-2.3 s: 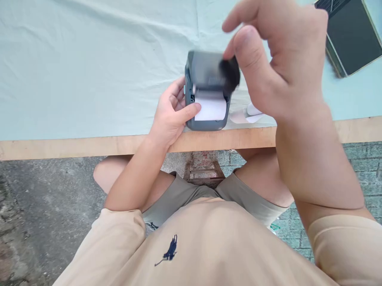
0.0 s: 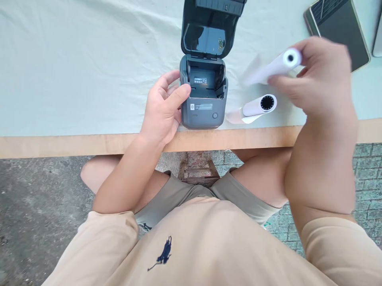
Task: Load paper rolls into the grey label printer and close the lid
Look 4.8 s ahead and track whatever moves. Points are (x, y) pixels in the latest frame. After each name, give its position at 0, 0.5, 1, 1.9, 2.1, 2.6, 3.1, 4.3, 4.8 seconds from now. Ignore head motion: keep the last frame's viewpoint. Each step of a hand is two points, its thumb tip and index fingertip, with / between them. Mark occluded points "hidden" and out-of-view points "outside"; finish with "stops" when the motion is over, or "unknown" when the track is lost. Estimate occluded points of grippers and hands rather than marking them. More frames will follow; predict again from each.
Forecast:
white paper roll with wide black core: (255, 108) (260, 108) (210, 80) (203, 92) (206, 91) (206, 112) (206, 113) (206, 89) (208, 96)
left hand: (190, 81)/(182, 73) (191, 80)/(184, 73) (188, 83)/(183, 73) (192, 93)/(184, 73) (197, 105)/(184, 72) (197, 104)/(184, 71) (187, 79)/(187, 73) (189, 86)/(181, 72) (191, 90)/(187, 74)
right hand: (273, 77)/(286, 61) (250, 123)/(253, 111) (213, 89)/(216, 68) (206, 109)/(210, 109) (237, 43)/(235, 21) (208, 80)/(200, 53) (201, 92)/(194, 57) unknown

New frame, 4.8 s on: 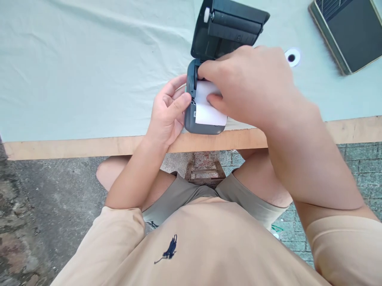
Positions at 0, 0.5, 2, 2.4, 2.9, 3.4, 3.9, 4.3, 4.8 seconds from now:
white paper roll with narrow core: (291, 58) (291, 58) (209, 90) (207, 91) (209, 89) (209, 92) (207, 114) stops
white paper roll with wide black core: (209, 98) hidden (252, 110) stops
left hand: (191, 93)/(189, 77) (193, 94)/(189, 78) (191, 94)/(188, 79) (192, 94)/(189, 78) (201, 108)/(192, 75) (200, 113)/(190, 76) (199, 110)/(192, 77) (195, 94)/(191, 77) (186, 81)/(186, 76)

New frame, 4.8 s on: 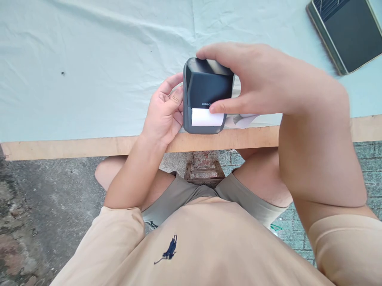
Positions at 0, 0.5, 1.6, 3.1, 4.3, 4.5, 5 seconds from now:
grey label printer: (207, 95) (208, 94) (206, 94) (207, 93) (206, 87) (207, 92) (201, 99)
white paper roll with narrow core: (207, 117) (211, 101) (209, 88) hidden (272, 74) stops
white paper roll with wide black core: (244, 120) (244, 120) (244, 120) (244, 120) (257, 99) (276, 87) (208, 85)
left hand: (185, 82)/(185, 77) (183, 82)/(183, 76) (193, 109)/(187, 76) (193, 104)/(190, 73) (198, 102)/(191, 72) (195, 105)/(189, 73) (197, 109)/(191, 76)

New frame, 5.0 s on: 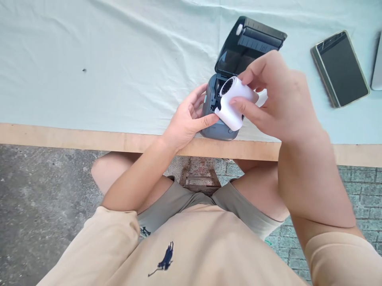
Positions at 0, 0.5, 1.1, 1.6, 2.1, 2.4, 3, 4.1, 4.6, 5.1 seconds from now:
white paper roll with wide black core: (235, 98) (233, 105) (224, 107) (227, 105) (223, 126) (222, 126) (219, 131) (224, 104) (230, 97) (357, 43)
left hand: (217, 117)/(212, 87) (216, 116)/(215, 87) (214, 113)/(214, 87) (218, 121)/(213, 86) (218, 123)/(211, 85) (215, 116)/(211, 85) (207, 95)/(213, 97) (204, 90)/(213, 91) (216, 98)/(214, 91) (218, 95)/(216, 90)
right hand: (229, 104)/(246, 89) (229, 106)/(238, 95) (224, 124)/(226, 119) (228, 110)/(229, 87) (225, 106)/(235, 73) (221, 110)/(235, 73) (223, 131)/(236, 67) (230, 99)/(225, 91) (238, 99)/(230, 91) (333, 68)/(374, 24)

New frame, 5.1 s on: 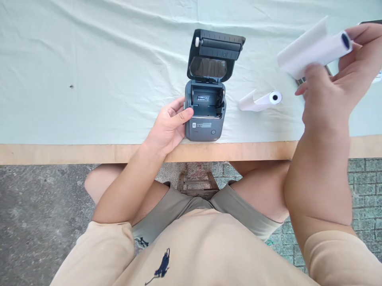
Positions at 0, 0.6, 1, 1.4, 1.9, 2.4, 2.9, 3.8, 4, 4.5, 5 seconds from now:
white paper roll with narrow core: (261, 101) (265, 100) (240, 132) (207, 105) (202, 109) (207, 109) (208, 128) (209, 128) (209, 105) (208, 106) (213, 108)
white paper roll with wide black core: (315, 52) (281, 83) stops
left hand: (198, 105)/(199, 99) (198, 101)/(201, 99) (199, 104)/(200, 99) (198, 107)/(198, 99) (200, 111)/(197, 100) (203, 125)/(196, 100) (202, 122)/(198, 99) (190, 97)/(195, 101) (190, 96)/(195, 101) (192, 102)/(195, 99) (200, 112)/(199, 99)
right hand: (302, 72)/(329, 34) (259, 108)/(268, 97) (237, 140)/(229, 113) (213, 107)/(209, 99) (205, 121)/(208, 120) (242, 63)/(229, 51) (205, 111)/(212, 80) (210, 127)/(215, 79) (283, 26)/(266, 63) (212, 108)/(207, 102) (215, 112)/(206, 102)

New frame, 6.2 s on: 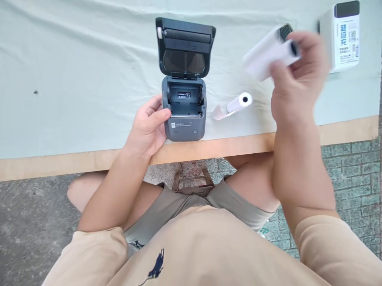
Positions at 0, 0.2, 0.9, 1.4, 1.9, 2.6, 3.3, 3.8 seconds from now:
white paper roll with wide black core: (272, 57) (219, 133) (183, 111) (184, 107) (186, 127) (188, 128) (186, 106) (188, 108)
left hand: (172, 106)/(177, 97) (174, 108)/(177, 97) (174, 114)/(173, 103) (180, 117)/(173, 99) (172, 111)/(175, 99) (162, 97)/(173, 101) (162, 97)/(168, 100) (173, 113)/(172, 96)
right hand: (269, 65)/(285, 45) (219, 138)/(219, 89) (185, 120)/(189, 121) (205, 27)/(189, 42) (189, 112)/(179, 85) (191, 109)/(178, 85) unknown

